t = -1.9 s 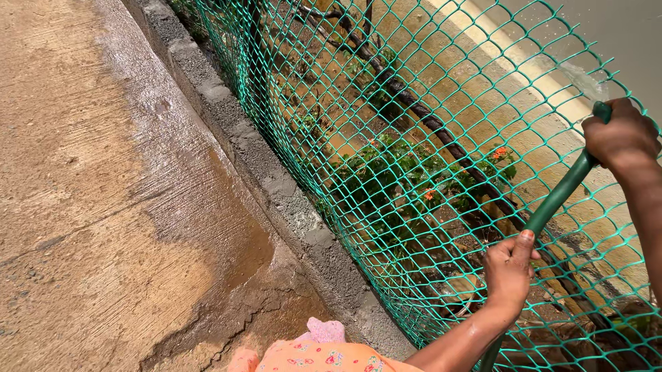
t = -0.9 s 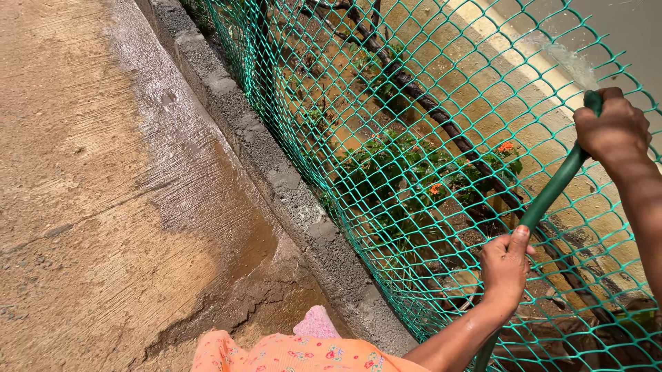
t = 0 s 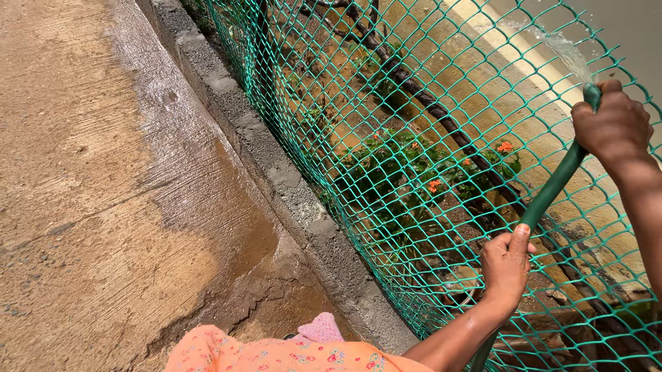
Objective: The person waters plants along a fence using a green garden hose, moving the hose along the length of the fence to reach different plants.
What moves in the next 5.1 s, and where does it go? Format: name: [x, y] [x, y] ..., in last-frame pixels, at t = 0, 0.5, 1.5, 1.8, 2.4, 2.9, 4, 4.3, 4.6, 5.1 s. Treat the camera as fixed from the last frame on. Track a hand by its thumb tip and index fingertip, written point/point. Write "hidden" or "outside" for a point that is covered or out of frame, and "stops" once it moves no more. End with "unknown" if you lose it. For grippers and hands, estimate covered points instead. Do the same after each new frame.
green garden hose: [541, 204] [540, 206] [519, 225] [520, 225] [527, 233] [519, 229] [524, 233] [519, 234] [524, 245] [537, 275]
left hand: [524, 227]/[532, 253] [525, 228]/[532, 255] [513, 237]/[522, 264] [508, 237]/[516, 264] [512, 250]/[519, 277] [503, 251]/[509, 276] [507, 251]/[514, 277] [504, 251]/[510, 276] [511, 259]/[518, 283] [525, 285]/[524, 311]
right hand: [581, 108]/[602, 89] [586, 107]/[605, 93] [567, 112]/[585, 110] [570, 108]/[593, 98] [583, 110]/[594, 104] [581, 120]/[582, 118] [583, 121]/[586, 117] [580, 125]/[582, 121] [591, 135]/[594, 133] [627, 175]/[628, 176]

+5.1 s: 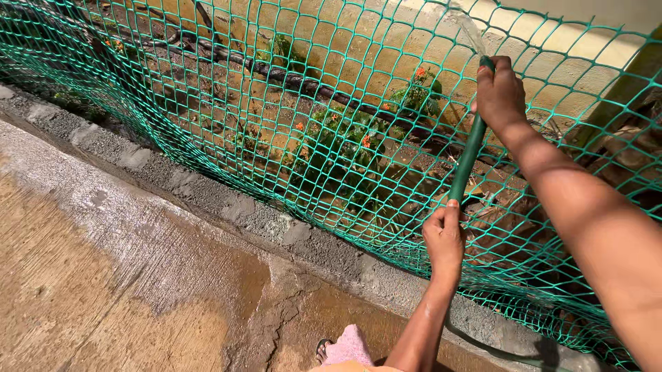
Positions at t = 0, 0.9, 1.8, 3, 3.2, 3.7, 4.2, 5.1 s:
green garden hose: [459, 187] [503, 278] [381, 348] outside outside outside outside [441, 298]
left hand: [451, 202]/[463, 223] [505, 302]/[496, 321] [367, 363]/outside outside outside outside outside [438, 325]/[445, 335]
right hand: [481, 66]/[485, 65] [569, 177]/[560, 173] [432, 238]/[430, 227] [401, 284]/[405, 265] [397, 287]/[400, 270] [402, 293]/[406, 276] [470, 300]/[474, 282] [471, 185]/[481, 176]

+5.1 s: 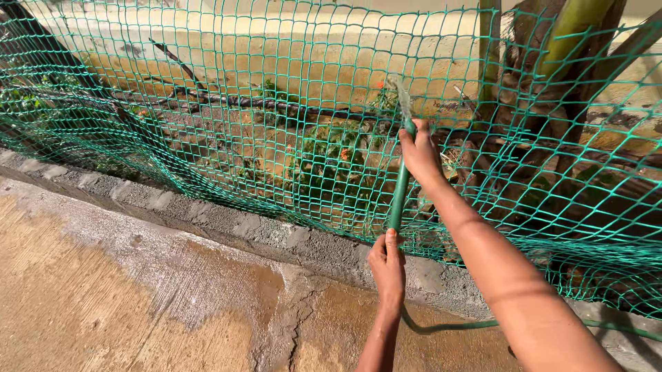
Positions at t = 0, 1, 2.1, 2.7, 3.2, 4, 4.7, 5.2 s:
green garden hose: [395, 217] [374, 226] [379, 231] [381, 231] [380, 232] [382, 228] [411, 229] [426, 229]
left hand: [390, 231]/[402, 242] [363, 241]/[378, 253] [368, 243]/[381, 258] [370, 243]/[382, 259] [370, 245]/[385, 260] [372, 242]/[387, 256] [402, 244]/[413, 256] [416, 243]/[426, 259]
right hand: [401, 130]/[410, 123] [388, 136]/[396, 128] [399, 143]/[408, 134] [401, 144]/[411, 134] [397, 145]/[405, 136] [396, 145]/[413, 130] [428, 149]/[443, 133] [446, 149]/[457, 135]

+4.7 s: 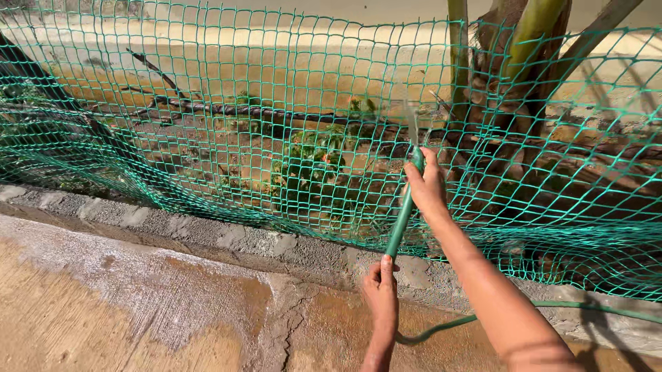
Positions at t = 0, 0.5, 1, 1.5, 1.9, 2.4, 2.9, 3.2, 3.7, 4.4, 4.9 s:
green garden hose: [394, 243] [409, 242] [407, 245] [404, 256] [404, 254] [414, 252] [428, 249] [434, 251] [438, 255] [439, 258] [439, 266]
left hand: [386, 259]/[397, 270] [400, 257]/[410, 272] [398, 260]/[402, 278] [404, 267]/[400, 288] [404, 269]/[401, 289] [413, 266]/[412, 289] [426, 265]/[427, 287] [433, 266]/[434, 286] [435, 270]/[438, 290] [435, 272]/[439, 295] [432, 282]/[438, 305]
right hand: [406, 163]/[418, 148] [423, 163]/[432, 149] [424, 168]/[433, 153] [416, 174]/[427, 158] [413, 177]/[424, 160] [419, 175]/[427, 161] [430, 173]/[437, 160] [436, 173]/[443, 159] [437, 174]/[444, 159] [442, 177]/[451, 160] [446, 185]/[456, 170]

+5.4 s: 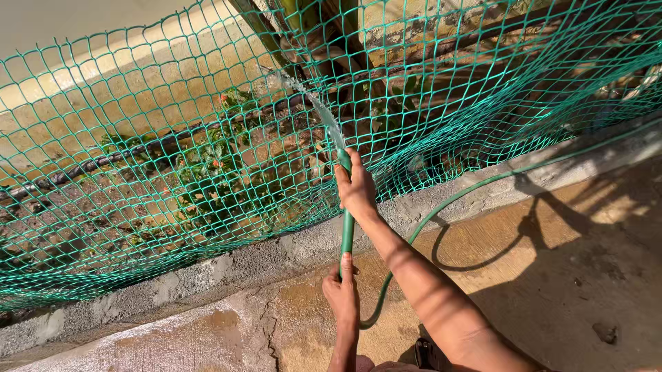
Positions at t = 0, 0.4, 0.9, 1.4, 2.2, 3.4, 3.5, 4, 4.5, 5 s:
green garden hose: [348, 242] [397, 245] [417, 240] [431, 236] [482, 196] [445, 216] [436, 220] [400, 234] [398, 253] [404, 259]
left hand: [346, 257]/[355, 273] [395, 256]/[392, 274] [416, 251]/[406, 275] [430, 246]/[419, 271] [478, 207]/[463, 228] [443, 228]/[423, 236] [436, 231]/[423, 243] [398, 246]/[398, 266] [394, 267]/[398, 288] [401, 273]/[404, 294]
right hand: [336, 168]/[345, 152] [410, 171]/[416, 160] [437, 165]/[444, 155] [463, 164]/[467, 153] [532, 117]/[536, 110] [466, 144]/[468, 137] [454, 148]/[458, 139] [405, 161]/[409, 152] [395, 182]/[398, 174] [405, 187]/[407, 174]

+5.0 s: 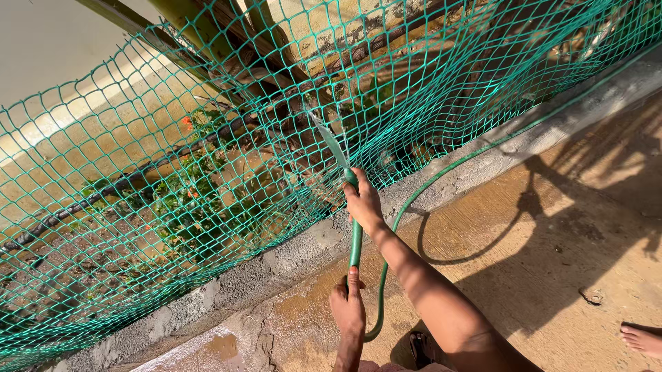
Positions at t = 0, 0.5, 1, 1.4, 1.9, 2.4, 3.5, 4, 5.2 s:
green garden hose: [355, 255] [368, 255] [381, 265] [383, 269] [432, 227] [476, 209] [503, 196] [463, 204] [474, 210]
left hand: [352, 269]/[362, 288] [362, 269]/[365, 283] [377, 277]/[375, 284] [378, 284]/[378, 296] [431, 247]/[428, 261] [473, 229]/[466, 243] [500, 209]/[492, 233] [460, 221]/[457, 239] [475, 221]/[476, 250]
right hand: [344, 186]/[347, 173] [368, 179]/[372, 168] [381, 183]/[384, 170] [378, 186]/[380, 174] [425, 149]/[425, 138] [473, 135]/[474, 124] [514, 115]/[516, 102] [459, 127]/[459, 114] [478, 122]/[479, 110]

